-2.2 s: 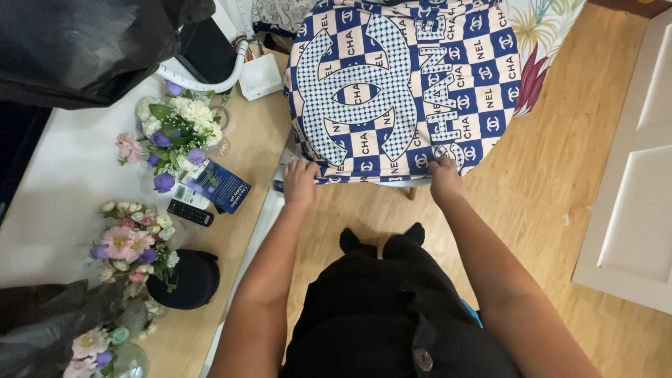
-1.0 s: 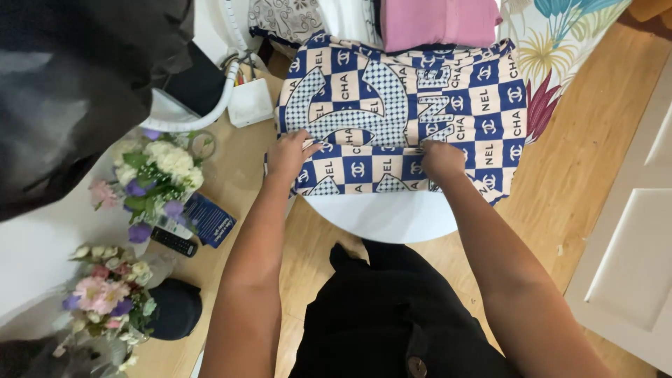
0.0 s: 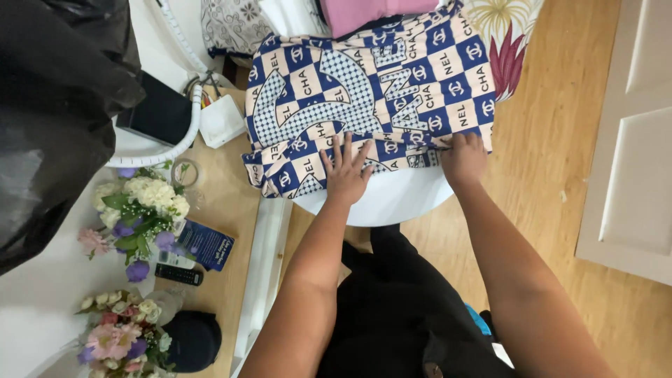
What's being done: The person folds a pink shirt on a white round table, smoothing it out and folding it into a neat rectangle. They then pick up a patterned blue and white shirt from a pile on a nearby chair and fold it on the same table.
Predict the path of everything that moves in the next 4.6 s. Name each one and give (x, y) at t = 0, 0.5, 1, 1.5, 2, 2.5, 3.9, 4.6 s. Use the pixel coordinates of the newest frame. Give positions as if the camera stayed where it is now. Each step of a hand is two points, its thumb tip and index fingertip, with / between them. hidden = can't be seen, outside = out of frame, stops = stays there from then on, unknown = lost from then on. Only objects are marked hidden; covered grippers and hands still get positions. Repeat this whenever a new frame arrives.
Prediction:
blue and white checkered Chanel-print shirt: (370, 107) (372, 102) (375, 101) (391, 109) (387, 108) (389, 110) (390, 110) (374, 114)
left hand: (373, 166)/(369, 140) (373, 167)/(368, 142) (378, 167)/(371, 143) (411, 145)/(407, 125) (437, 160)/(429, 150) (427, 153)/(423, 152) (415, 172)/(409, 174) (342, 167)/(341, 158)
right hand: (449, 151)/(450, 144) (452, 137)/(459, 122) (502, 131)/(493, 124) (497, 133)/(498, 137) (508, 119)/(521, 111) (516, 136)/(514, 130) (465, 159)/(465, 154) (425, 153)/(421, 148)

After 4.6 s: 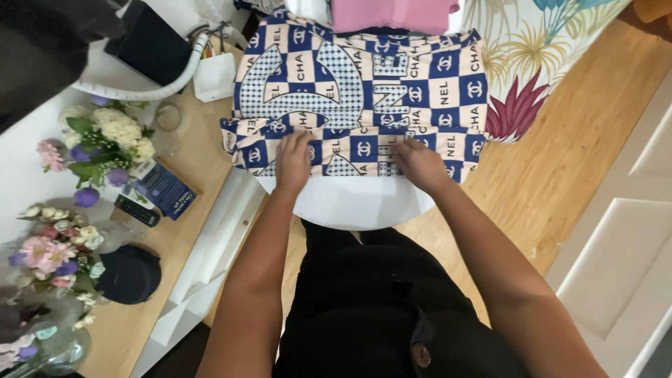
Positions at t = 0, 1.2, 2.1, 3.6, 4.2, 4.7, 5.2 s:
blue and white checkered Chanel-print shirt: (357, 105) (355, 102) (368, 109) (389, 112) (384, 113) (386, 110) (370, 108)
left hand: (312, 148)/(314, 140) (315, 159)/(318, 154) (350, 173)/(342, 140) (432, 179)/(436, 149) (431, 179)/(437, 149) (430, 179)/(435, 150) (412, 179)/(412, 146)
right hand: (396, 159)/(394, 153) (390, 158)/(393, 150) (428, 164)/(443, 142) (520, 139)/(519, 135) (506, 152)/(509, 143) (517, 137)/(530, 112) (419, 166)/(424, 139)

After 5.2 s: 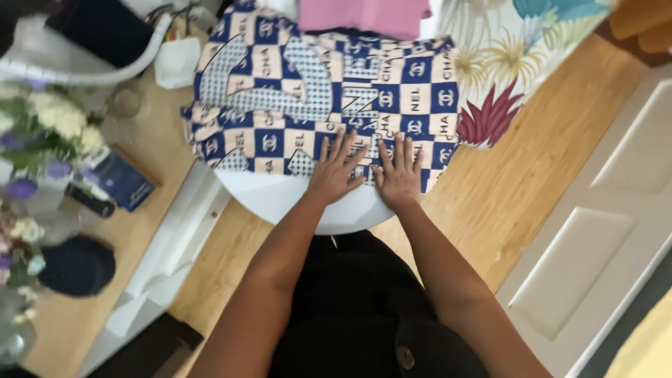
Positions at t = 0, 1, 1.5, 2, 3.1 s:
blue and white checkered Chanel-print shirt: (326, 103) (312, 99) (312, 92) (276, 84) (303, 85)
left hand: (366, 180)/(367, 146) (202, 120)/(198, 96) (201, 100)/(203, 98) (155, 48)/(146, 19) (188, 112)/(176, 103)
right hand: (374, 168)/(381, 140) (262, 152)/(247, 131) (228, 137)/(215, 122) (217, 130)/(207, 100) (222, 155)/(220, 146)

